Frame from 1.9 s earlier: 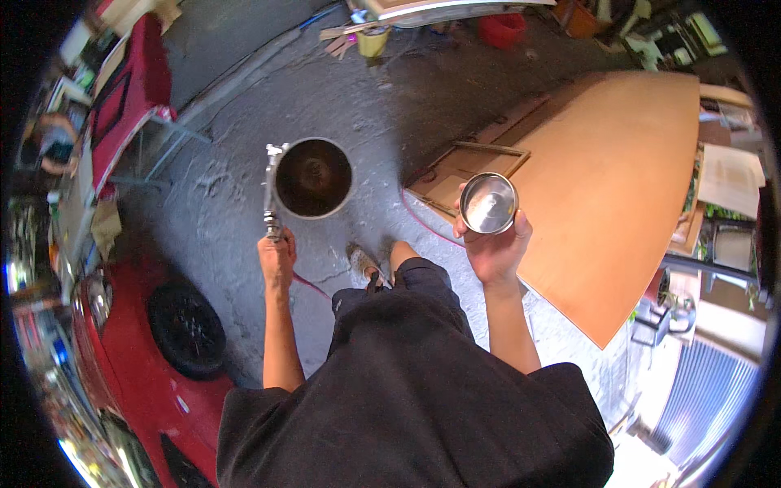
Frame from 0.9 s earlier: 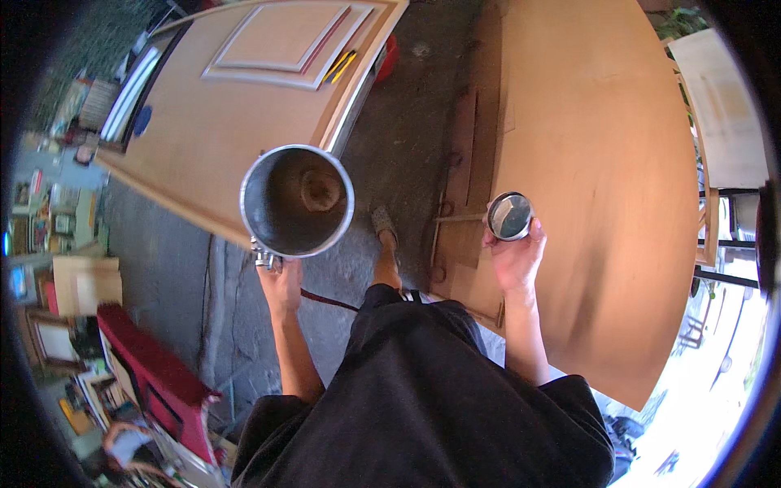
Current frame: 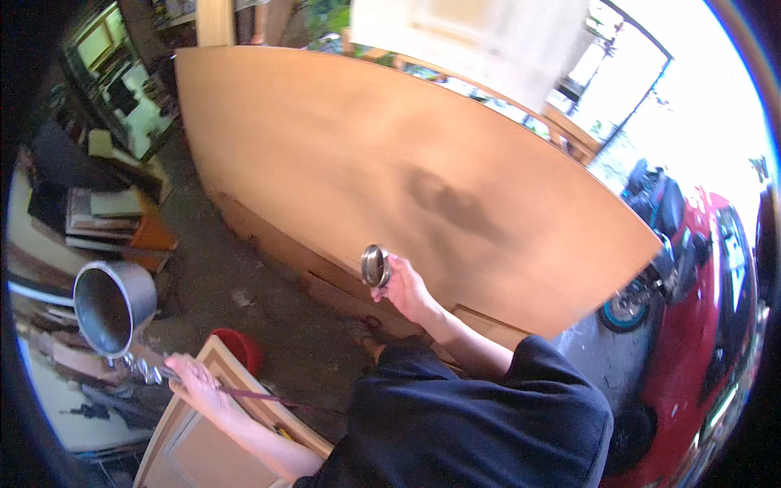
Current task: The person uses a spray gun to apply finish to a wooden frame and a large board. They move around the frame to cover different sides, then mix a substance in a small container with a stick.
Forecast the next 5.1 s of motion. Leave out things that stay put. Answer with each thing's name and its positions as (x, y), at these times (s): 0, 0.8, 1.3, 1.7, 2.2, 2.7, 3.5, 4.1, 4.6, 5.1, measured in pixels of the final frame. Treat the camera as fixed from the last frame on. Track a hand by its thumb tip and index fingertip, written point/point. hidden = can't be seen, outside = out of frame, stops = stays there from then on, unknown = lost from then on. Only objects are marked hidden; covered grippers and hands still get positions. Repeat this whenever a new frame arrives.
metal spray gun with cup and hose: (122, 325) (110, 271) (87, 253) (89, 231) (104, 208) (111, 216) (92, 198) (170, 84) (199, 77) (197, 85)
small round metal lid: (375, 266) (311, 253) (207, 226) (185, 203) (179, 186) (187, 158) hidden hidden (184, 157) (184, 157)
left hand: (164, 359)/(187, 372) (140, 309)/(159, 325) (112, 292)/(125, 306) (104, 265)/(111, 272) (115, 239)/(117, 244) (122, 246)/(124, 248) (128, 226)/(132, 227) (194, 108)/(190, 119) (217, 96)/(214, 112) (215, 110)/(219, 113)
right hand: (396, 253)/(373, 256) (346, 237)/(332, 246) (234, 216)/(231, 225) (205, 198)/(201, 209) (193, 182)/(188, 188) (201, 156)/(200, 165) (153, 239)/(157, 238) (182, 228)/(187, 235) (193, 203)/(200, 207) (201, 265)/(206, 273)

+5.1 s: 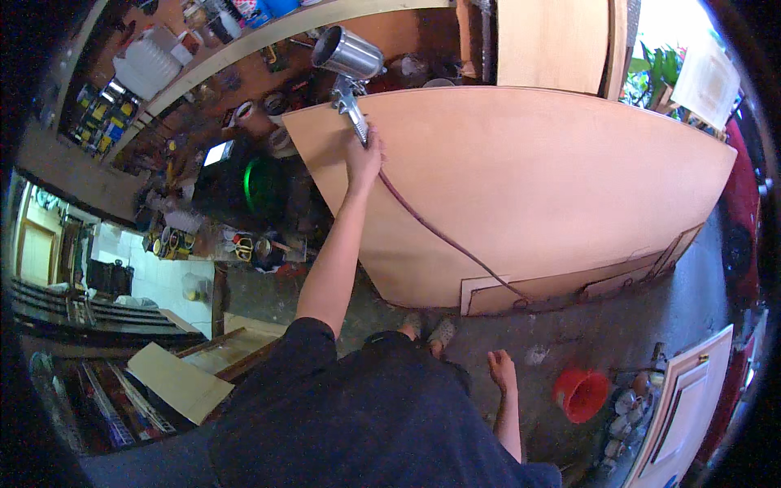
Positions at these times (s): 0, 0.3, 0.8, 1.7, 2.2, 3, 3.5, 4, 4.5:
clear plastic cup: hidden hidden hidden (194, 238) (194, 238) (165, 267) (147, 275) (149, 272) (160, 277)
left hand: (375, 124)/(377, 129) (379, 140)/(372, 141) (348, 298)/(344, 303) (254, 352)/(257, 359) (217, 265)/(206, 266) (173, 265)/(168, 266) (154, 274)/(149, 278) (158, 275)/(152, 276) (170, 281)/(163, 279)
right hand: (489, 353)/(494, 353) (478, 321)/(482, 318) (431, 305)/(437, 302) (259, 284)/(260, 274) (237, 266)/(242, 258) (221, 267)/(227, 251) (206, 258)/(217, 232) (218, 264)/(221, 239) (197, 255)/(207, 240)

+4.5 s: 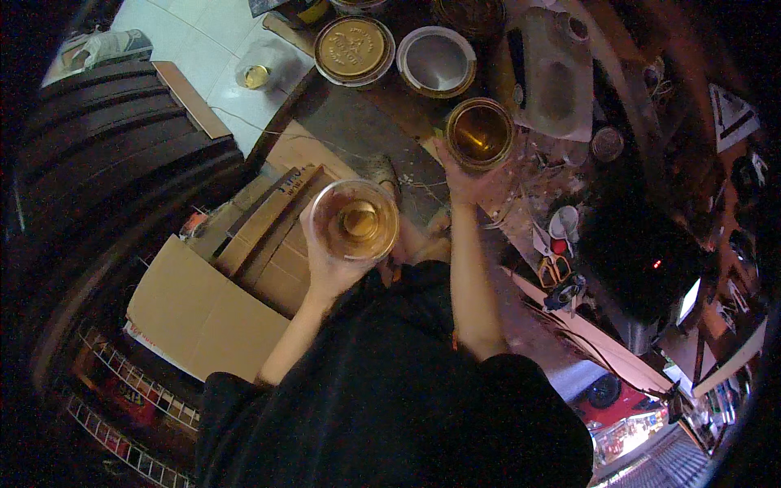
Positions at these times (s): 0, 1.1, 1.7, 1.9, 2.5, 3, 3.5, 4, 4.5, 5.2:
clear plastic cup: (355, 221) (444, 180) (470, 179) (474, 177) (473, 173) (470, 172) (450, 169) (359, 182) (397, 206) (499, 192)
open gold tin of varnish: (478, 133) (523, 235) (528, 242) (527, 232) (523, 223) (526, 221) (522, 212) (484, 158) (461, 134) (481, 138)
left hand: (389, 245)/(331, 193) (461, 194)/(420, 144) (484, 189)/(454, 148) (489, 192)/(455, 147) (489, 192)/(454, 142) (487, 192)/(453, 140) (473, 183)/(432, 135) (382, 192)/(333, 157) (394, 209)/(370, 175) (486, 183)/(456, 153)
right hand: (448, 154)/(475, 125) (478, 246)/(553, 222) (496, 244)/(564, 214) (502, 240)/(564, 211) (502, 240)/(565, 210) (497, 236)/(566, 208) (484, 228)/(556, 204) (436, 174)/(494, 163) (431, 160)/(486, 136) (742, 277)/(746, 273)

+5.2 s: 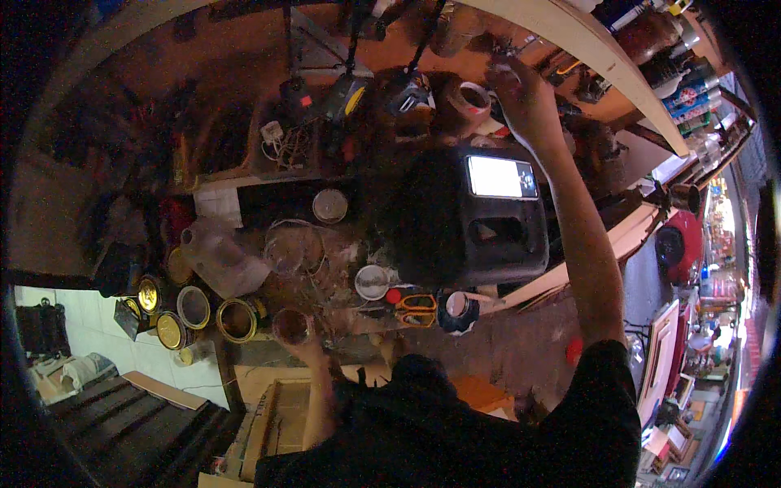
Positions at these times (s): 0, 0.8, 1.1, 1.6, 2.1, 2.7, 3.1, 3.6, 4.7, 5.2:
small bag of gold powder: (454, 34) (447, 35) (453, 33) (450, 30) (450, 29) (474, 59) (404, 262) (315, 349) (326, 334) (327, 333)
left hand: (309, 318)/(277, 321) (318, 317)/(286, 320) (323, 322)/(290, 322) (334, 339)/(303, 337) (350, 350)/(318, 348) (352, 354)/(323, 351) (352, 331)/(343, 304) (318, 357)/(322, 338) (328, 339)/(335, 334) (329, 339)/(336, 334)
right hand: (490, 76)/(493, 66) (458, 1)/outside (469, 7)/(474, 2) (473, 2)/outside (474, 4)/outside (487, 51)/(482, 48) (437, 249)/(440, 243) (336, 339)/(338, 334) (327, 309)/(332, 305) (324, 308)/(330, 303)

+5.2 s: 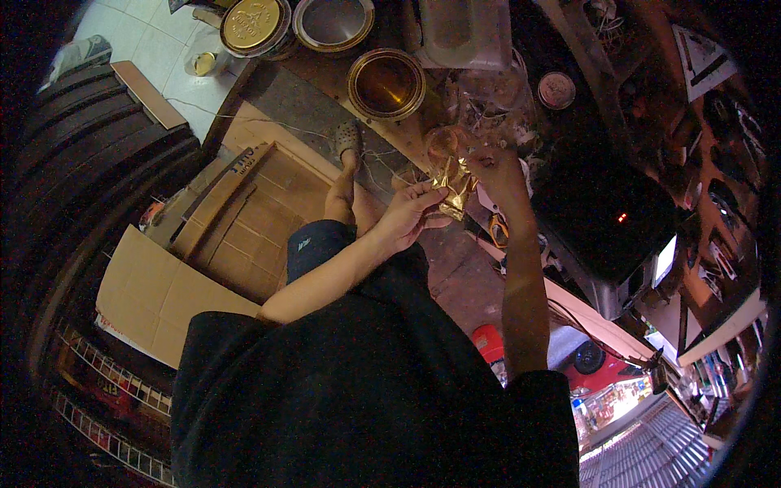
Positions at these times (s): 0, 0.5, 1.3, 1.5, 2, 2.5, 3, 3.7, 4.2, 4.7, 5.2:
small bag of gold powder: (454, 187) (453, 187) (455, 191) (471, 205) (683, 220) (736, 209) (716, 137) (724, 155) hidden hidden hidden
flat stirring stick: (538, 266) (538, 266) (538, 266) (538, 266) (538, 266) (538, 266) (538, 266) (538, 266) (538, 266) (538, 266) (520, 257)
left hand: (442, 189)/(450, 189) (443, 188)/(450, 190) (445, 194)/(448, 188) (451, 199)/(454, 183) (498, 184)/(502, 162) (444, 195)/(444, 180) (386, 204)/(386, 196) (396, 194)/(388, 181) (425, 167)/(401, 130) (435, 159)/(429, 113) (417, 143)/(385, 97)
right hand: (466, 157)/(469, 155) (471, 159)/(473, 159) (476, 180)/(479, 174) (494, 210)/(498, 201) (693, 248)/(699, 239) (744, 230)/(747, 228) (739, 179)/(744, 181) (713, 162)/(719, 160) (715, 193)/(720, 193) (565, 324)/(564, 319) (516, 239)/(504, 241)

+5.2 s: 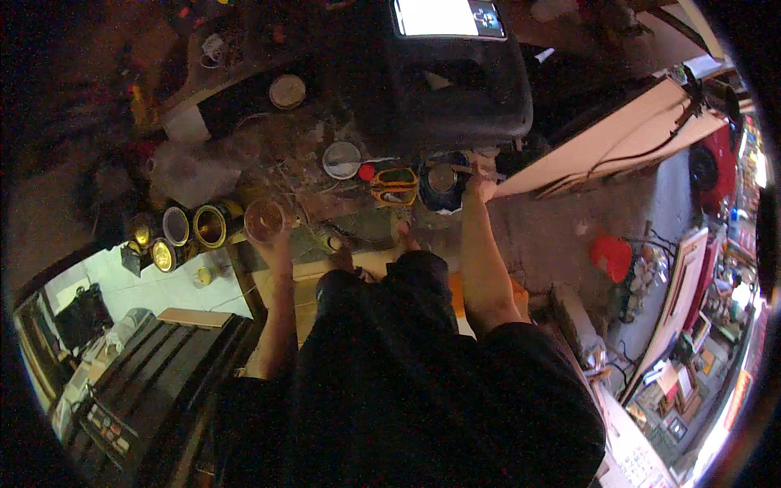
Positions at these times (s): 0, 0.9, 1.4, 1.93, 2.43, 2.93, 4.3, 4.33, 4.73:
clear plastic cup: (266, 221) (354, 225) (278, 266) (215, 298) (200, 305) (198, 305) (199, 306) (198, 305) (200, 299)
flat stirring stick: (478, 172) (481, 182) (328, 269) (242, 295) (230, 301) (224, 304) (224, 298) (223, 294) (214, 295)
left hand: (270, 230)/(238, 232) (376, 233)/(332, 209) (339, 256)/(293, 221) (278, 281)/(238, 252) (262, 288)/(226, 259) (259, 289)/(224, 260) (262, 289)/(226, 256) stops
right hand: (458, 166)/(456, 178) (504, 183)/(500, 175) (337, 264)/(323, 257) (252, 287)/(240, 282) (238, 293)/(231, 287) (236, 302)/(227, 293) (234, 291)/(226, 285) (231, 285)/(223, 280) (224, 291)/(218, 284)

